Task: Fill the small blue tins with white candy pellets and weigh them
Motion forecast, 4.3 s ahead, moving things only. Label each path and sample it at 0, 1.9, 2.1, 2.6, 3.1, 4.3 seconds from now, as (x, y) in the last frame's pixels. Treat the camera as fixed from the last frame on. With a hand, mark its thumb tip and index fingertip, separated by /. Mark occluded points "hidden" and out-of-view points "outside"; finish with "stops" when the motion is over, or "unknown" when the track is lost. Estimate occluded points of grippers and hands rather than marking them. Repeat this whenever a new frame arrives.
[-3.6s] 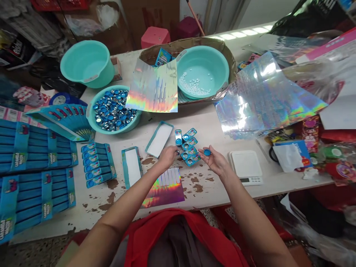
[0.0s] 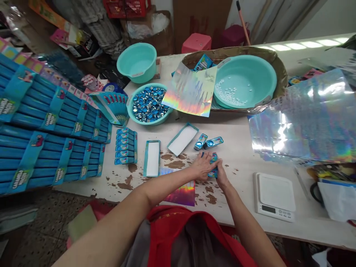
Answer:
holographic sticker sheet: (179, 190) (179, 190) (179, 190) (179, 190) (171, 189) (159, 219)
bunch of three blue candy boxes: (212, 166) (149, 147) stops
slim blue candy box: (201, 142) (208, 146) (172, 164) (155, 164) (150, 166) (151, 167)
slim blue candy box: (214, 142) (209, 141) (173, 157) (155, 158) (151, 159) (152, 160)
left hand: (209, 176)/(221, 160) (205, 148)/(205, 133) (173, 165)/(174, 146) (154, 168)/(156, 155) (147, 170)/(145, 159) (149, 201)/(152, 200)
right hand: (222, 159)/(214, 153) (213, 140)/(206, 138) (194, 159)/(195, 156) (163, 171)/(161, 161) (172, 178)/(175, 169) (166, 206)/(167, 206)

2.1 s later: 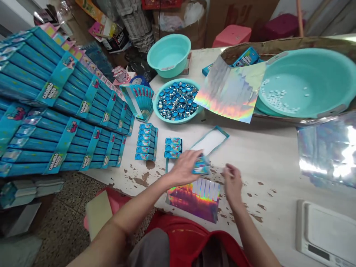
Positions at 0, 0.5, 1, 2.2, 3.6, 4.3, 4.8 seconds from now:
holographic sticker sheet: (195, 197) (195, 197) (189, 194) (177, 227) (173, 201) (143, 211) (143, 211)
slim blue candy box: (200, 170) (175, 164) (172, 167) stops
slim blue candy box: (201, 162) (175, 157) (173, 159) stops
teal tray of six blue candy boxes: (146, 142) (146, 142) (146, 142) (146, 142) (146, 142) (146, 157) (145, 157)
left hand: (203, 172)/(206, 150) (175, 169)/(179, 155) (169, 170)/(168, 158) (167, 203)/(170, 202) (172, 187)/(174, 189) (123, 160)/(138, 156) (137, 176)/(141, 165)
right hand: (225, 167)/(224, 164) (183, 173)/(181, 162) (192, 183)/(196, 174) (187, 214)/(187, 214) (176, 199)/(175, 195) (142, 175)/(150, 178) (137, 175)/(146, 175)

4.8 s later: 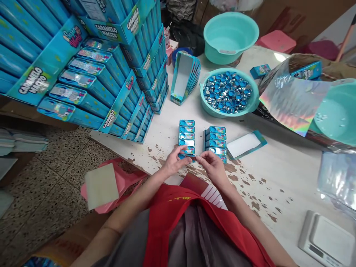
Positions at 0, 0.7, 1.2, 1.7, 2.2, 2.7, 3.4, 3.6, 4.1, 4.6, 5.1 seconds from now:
holographic sticker sheet: (204, 192) (204, 192) (204, 192) (204, 192) (207, 189) (200, 190) (200, 190) (200, 190) (203, 187) (202, 184) (203, 188)
holographic sticker strip: (193, 156) (183, 160) (184, 159) (186, 158) (186, 158) (186, 158) (186, 158) hidden hidden hidden hidden
holographic sticker strip: hidden hidden hidden hidden hidden (209, 176) (184, 150) stops
left hand: (190, 157)/(187, 147) (178, 159)/(174, 165) (177, 157)/(177, 153) (202, 184)/(204, 183) (200, 176)/(200, 180) (209, 179)/(211, 176) (175, 149)/(176, 147) (181, 151)/(181, 147) (197, 176)/(197, 179) (196, 172)/(195, 176) (192, 161)/(191, 165)
right hand: (197, 156)/(201, 159) (187, 158)/(188, 160) (188, 155)/(194, 155) (219, 175)/(217, 171) (205, 189)/(201, 183) (214, 177)/(217, 181) (189, 148)/(196, 146) (187, 147)/(195, 145) (208, 181)/(206, 173) (204, 188)/(204, 191) (200, 161)/(202, 164)

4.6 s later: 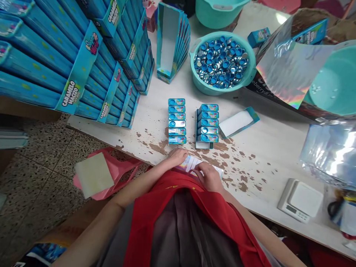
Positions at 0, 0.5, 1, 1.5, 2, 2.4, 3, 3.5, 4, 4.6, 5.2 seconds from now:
holographic sticker strip: hidden (185, 143) (173, 125) (176, 132) (176, 132) (176, 132) hidden hidden hidden hidden hidden
holographic sticker strip: hidden hidden hidden hidden hidden hidden (176, 128) (173, 117) stops
left hand: (187, 154)/(187, 158) (182, 142)/(181, 147) (166, 124)/(167, 123) (170, 139)/(169, 142) (184, 153)/(185, 157) (184, 153)/(185, 156) (173, 129)/(173, 129) (165, 120)/(166, 120) (176, 150)/(176, 149) (182, 153)/(181, 158) (182, 143)/(183, 143)
right hand: (194, 168)/(195, 171) (190, 141)/(192, 144) (178, 123)/(183, 122) (191, 128)/(191, 125) (189, 164)/(185, 157) (189, 165)/(192, 168) (183, 125)/(185, 127) (179, 115)/(185, 113) (193, 136)/(191, 134) (185, 166)/(183, 166) (188, 141)/(193, 144)

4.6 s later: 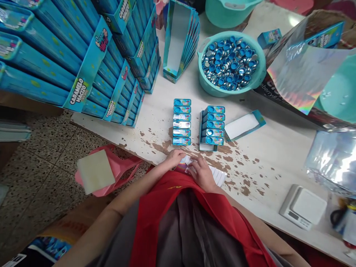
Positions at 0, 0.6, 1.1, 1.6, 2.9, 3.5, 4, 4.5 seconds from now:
holographic sticker strip: hidden (191, 143) (177, 108) (180, 108) (179, 110) hidden hidden hidden
holographic sticker strip: hidden hidden hidden hidden (185, 154) (178, 115) (177, 101) (179, 101)
left hand: (186, 154)/(185, 160) (188, 145)/(188, 145) (172, 107)/(173, 106) unknown
right hand: (188, 168)/(187, 167) (194, 143)/(199, 146) (183, 108)/(184, 109) (185, 108)/(191, 107) (192, 157)/(195, 160) (183, 114)/(184, 117) (182, 101)/(184, 101) (189, 102)/(192, 98)

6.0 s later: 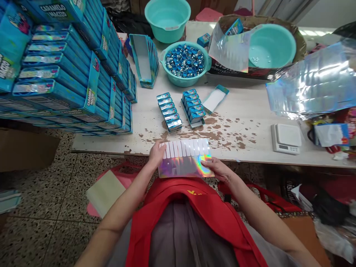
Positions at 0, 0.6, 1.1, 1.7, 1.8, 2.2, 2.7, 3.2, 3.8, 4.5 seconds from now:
holographic sticker sheet: (186, 158) (189, 163) (191, 156) (193, 144) stops
teal tray of six blue candy boxes: (169, 112) (169, 112) (169, 112) (169, 112) (169, 112) (169, 112) (169, 112) (169, 112) (159, 108) (158, 106)
holographic sticker strip: hidden hidden hidden hidden hidden hidden (212, 137) (216, 121) (202, 104) (185, 93)
left hand: (168, 143)/(166, 141) (194, 159)/(194, 160) (177, 149)/(177, 151) (176, 139)/(175, 141) (177, 136)/(177, 137) (210, 135)/(209, 139) (208, 135)/(207, 139) (196, 127)/(198, 128) (175, 112)/(169, 113) (181, 94)/(180, 99)
right hand: (202, 162)/(199, 162) (200, 159)/(202, 154) (209, 148)/(207, 148) (213, 135)/(208, 134) (213, 134)/(208, 133) (215, 135)/(213, 132) (215, 141)/(211, 140) (223, 118)/(225, 121) (207, 98)/(211, 102) (190, 90)/(192, 92)

